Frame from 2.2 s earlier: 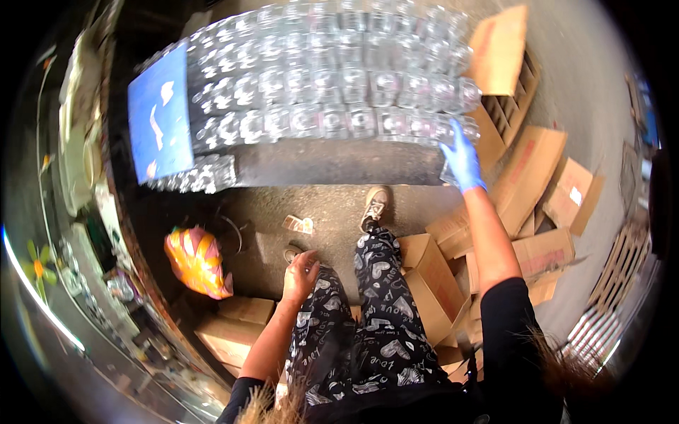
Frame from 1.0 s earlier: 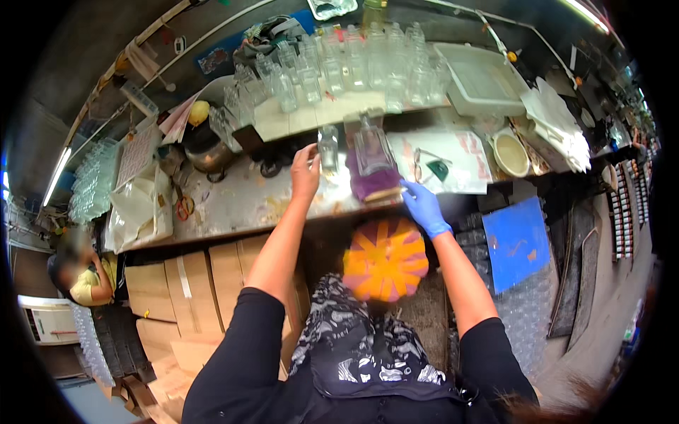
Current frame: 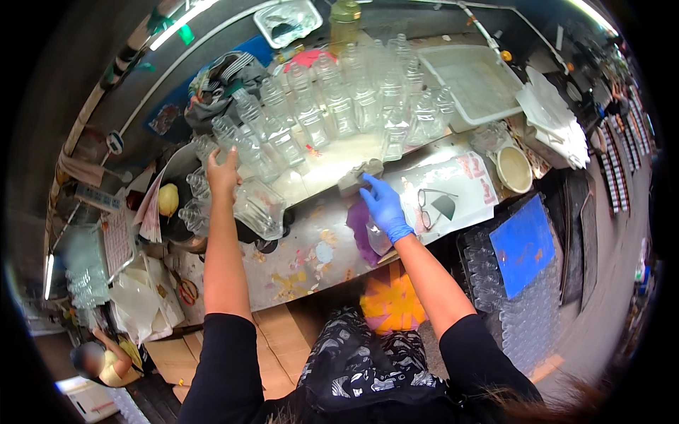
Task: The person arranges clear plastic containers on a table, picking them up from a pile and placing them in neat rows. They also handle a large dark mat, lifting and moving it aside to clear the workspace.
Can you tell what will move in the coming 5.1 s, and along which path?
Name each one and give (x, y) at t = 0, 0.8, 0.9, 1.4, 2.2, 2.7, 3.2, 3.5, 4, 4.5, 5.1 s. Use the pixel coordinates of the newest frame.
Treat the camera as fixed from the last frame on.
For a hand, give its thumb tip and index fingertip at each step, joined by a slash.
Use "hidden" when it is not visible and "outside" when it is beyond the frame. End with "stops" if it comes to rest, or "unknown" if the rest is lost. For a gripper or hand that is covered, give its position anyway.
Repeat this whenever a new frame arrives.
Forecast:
clear square glass bottle: (258, 207) (218, 194) (225, 197) (386, 328) (470, 323) (472, 316) (474, 343) (473, 347) (494, 349) (498, 348) (500, 342)
clear square glass bottle: (379, 233) (428, 194) (453, 228) (495, 370) (495, 352) (485, 346) (496, 335) stops
clear square glass bottle: (221, 161) (245, 160) (251, 167) (434, 302) (497, 319) stops
clear square glass bottle: (396, 136) (401, 140) (425, 175) (495, 348) (500, 331) (498, 324) stops
left hand: (233, 149)/(222, 150) (231, 136)/(222, 135) (232, 141)/(222, 140) (415, 303)/(414, 292) (492, 322)/(493, 316) (490, 318)/(494, 308) (476, 345)/(479, 339) (476, 358)/(479, 354) (501, 358)/(500, 357) (497, 338)/(504, 332) (495, 335)/(500, 331)
right hand: (364, 193)/(369, 174) (400, 144)/(401, 140) (427, 184)/(431, 176) (494, 353)/(499, 348) (498, 334)/(502, 334) (498, 331)/(505, 328) (510, 331)/(506, 328) (510, 327)/(504, 325) (497, 359)/(502, 355) (491, 353)/(501, 348) (497, 344)/(502, 341)

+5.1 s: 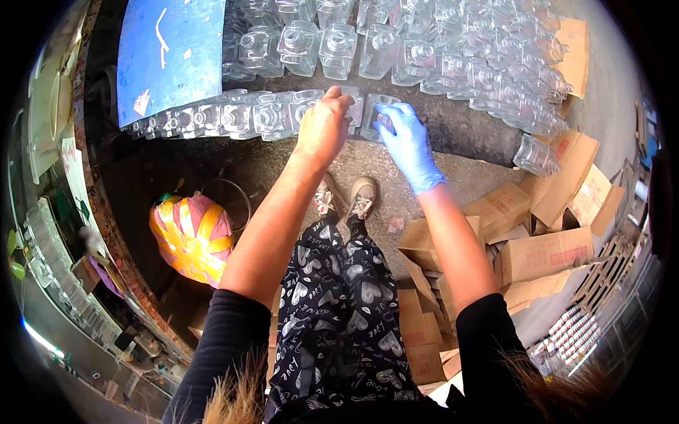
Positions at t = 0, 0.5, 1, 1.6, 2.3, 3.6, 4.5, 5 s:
clear square glass bottle: hidden hidden (123, 360) (126, 357) hidden (272, 285) (307, 250) (340, 238)
clear square glass bottle: hidden hidden (114, 340) (114, 340) (111, 349) (349, 247) (355, 210) (387, 203)
clear square glass bottle: hidden hidden (83, 304) (83, 304) (101, 308) (487, 237) (445, 163) (435, 127)
clear square glass bottle: hidden hidden (83, 308) (83, 308) (93, 316) (444, 180) (413, 129) (413, 129)
left hand: (347, 119)/(349, 103) (323, 207)/(309, 172) (148, 353)/(146, 354) (111, 353)/(113, 352) (108, 352)/(106, 351) (334, 289)/(322, 272) (360, 240)/(353, 224) (397, 233)/(393, 216)
right hand: (380, 124)/(382, 108) (399, 134)/(415, 101) (255, 194)/(248, 179) (75, 317)/(67, 315) (88, 322)/(85, 317) (447, 187)/(456, 167) (459, 137)/(466, 118) (459, 115)/(461, 99)

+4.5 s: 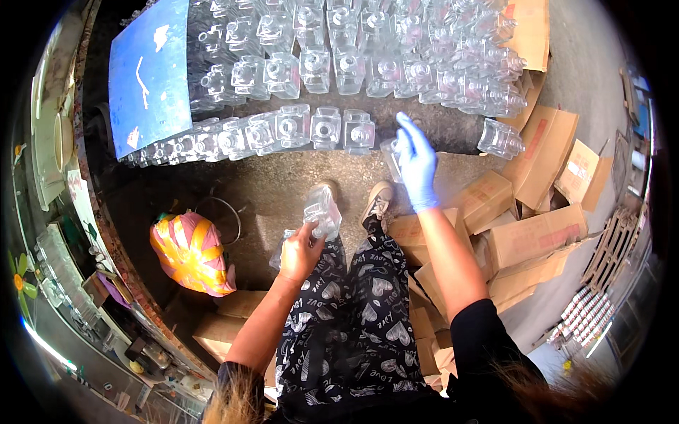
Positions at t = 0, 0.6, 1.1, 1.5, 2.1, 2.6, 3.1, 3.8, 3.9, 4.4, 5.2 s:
clear square glass bottle: (282, 252) (313, 239) (366, 218) (409, 162) (402, 131) (398, 130) (405, 129) stops
clear square glass bottle: (321, 213) (353, 204) (408, 187) (444, 127) (447, 136) (426, 128) stops
clear square glass bottle: (394, 160) (380, 128) (382, 134) stops
clear square glass bottle: (107, 332) (107, 332) (107, 332) (107, 332) (107, 332) (107, 332) (107, 332) (107, 332) (107, 332) (98, 311) (231, 327)
clear square glass bottle: hidden hidden hidden hidden hidden hidden hidden (56, 269) (56, 269) (58, 264) (430, 303)
left hand: (323, 238)/(315, 225) (358, 230)/(352, 215) (419, 208)/(411, 192) (469, 150)/(459, 136) (426, 103)/(424, 105) (431, 110)/(426, 107) (294, 304)/(288, 296) (95, 325)/(92, 325) (85, 315)/(80, 315) (84, 306)/(82, 304) (208, 346)/(197, 342)
right hand: (398, 133)/(401, 115) (396, 114)/(396, 98) (440, 191)/(433, 174) (463, 148)/(466, 132) (459, 147)/(465, 134) (438, 143)/(448, 126) (450, 262)/(452, 262) (80, 272)/(74, 267) (60, 274)/(53, 271) (58, 275)/(55, 270) (424, 323)/(438, 310)

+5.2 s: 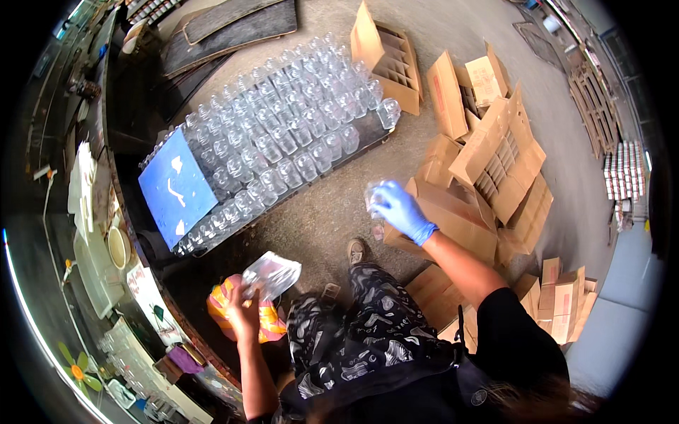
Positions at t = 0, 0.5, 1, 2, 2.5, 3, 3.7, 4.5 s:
clear square glass bottle: (271, 276) (376, 154) (375, 136) (369, 132) (369, 132) (369, 132) hidden hidden
clear square glass bottle: (378, 199) (389, 136) (383, 124) (380, 125) (380, 125) (380, 125) hidden hidden
left hand: (257, 292)/(248, 287) (383, 162)/(380, 155) (387, 141)/(384, 135) (362, 168)/(351, 156) (395, 178)/(390, 174) (393, 125)/(384, 129) (368, 56)/(363, 62) (336, 23)/(334, 28)
right hand: (374, 204)/(374, 191) (394, 133)/(396, 127) (386, 122)/(387, 118) (453, 150)/(451, 142) (501, 157)/(499, 153) (481, 56)/(476, 52) (442, 32)/(445, 35) outside

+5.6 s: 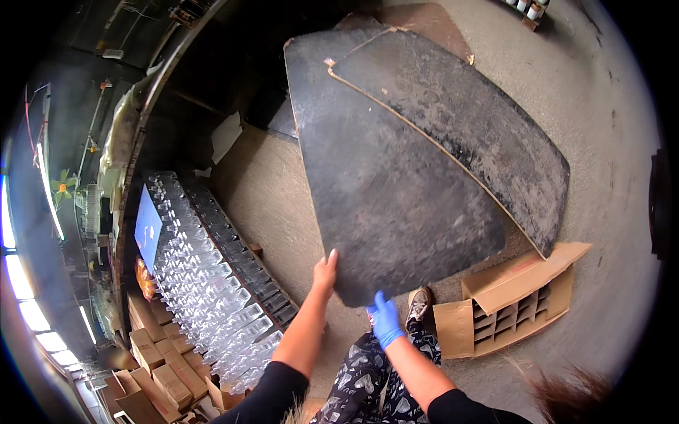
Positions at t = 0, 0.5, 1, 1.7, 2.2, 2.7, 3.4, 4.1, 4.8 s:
large black board: (387, 185) (328, 256) (341, 273) (330, 266) (448, 130) (445, 148) stops
blue square sheet: (147, 228) (147, 228) (147, 228) (147, 228) (147, 228) (147, 228) (154, 232) (169, 189) (169, 189)
left hand: (331, 253)/(335, 256) (207, 347)/(219, 350) (237, 361)/(247, 364) (226, 382)/(243, 386) (279, 278)/(271, 263) (179, 269)/(186, 269) (146, 249)/(148, 250) (189, 201)/(195, 202) (314, 150)/(314, 159)
right hand: (378, 293)/(370, 299) (475, 302)/(481, 299) (476, 284)/(487, 294) (451, 267)/(472, 281) (573, 192)/(580, 195) (351, 237)/(362, 241) (212, 207)/(222, 212) (253, 228)/(262, 236) (335, 194)/(329, 202)

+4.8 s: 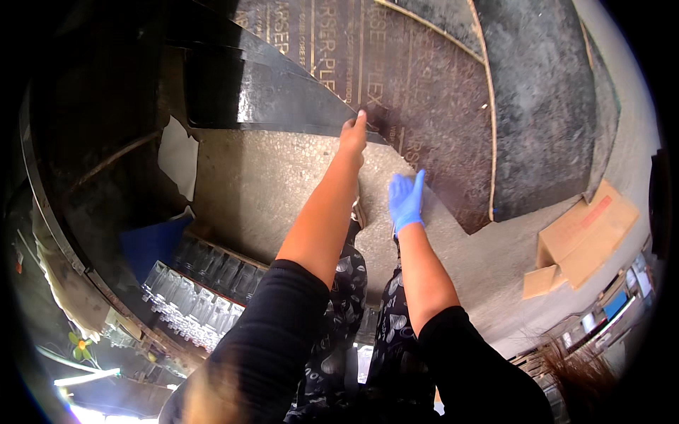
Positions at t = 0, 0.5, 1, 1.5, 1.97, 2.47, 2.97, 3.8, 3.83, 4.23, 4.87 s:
brown printed plywood board: (408, 90) (409, 100) (404, 77) (459, 279) (467, 329) outside (446, 380) (447, 417) (445, 420) outside (354, 405)
left hand: (365, 111)/(360, 120) (316, 102)/(342, 103) (389, 141)/(387, 138) (460, 330)/(444, 315) (437, 353)/(434, 345) outside (357, 422)/(356, 413) outside/(364, 417) outside/(365, 418) outside/(351, 420) (309, 410)/(314, 400)
right hand: (425, 175)/(403, 176) (476, 195)/(438, 190) (482, 266)/(464, 270) (473, 383)/(438, 387) (518, 353)/(514, 349) (547, 291)/(547, 272) (574, 293)/(569, 281) (581, 356)/(582, 337) (577, 361)/(578, 341) (467, 422)/(481, 399) (413, 403)/(428, 383)

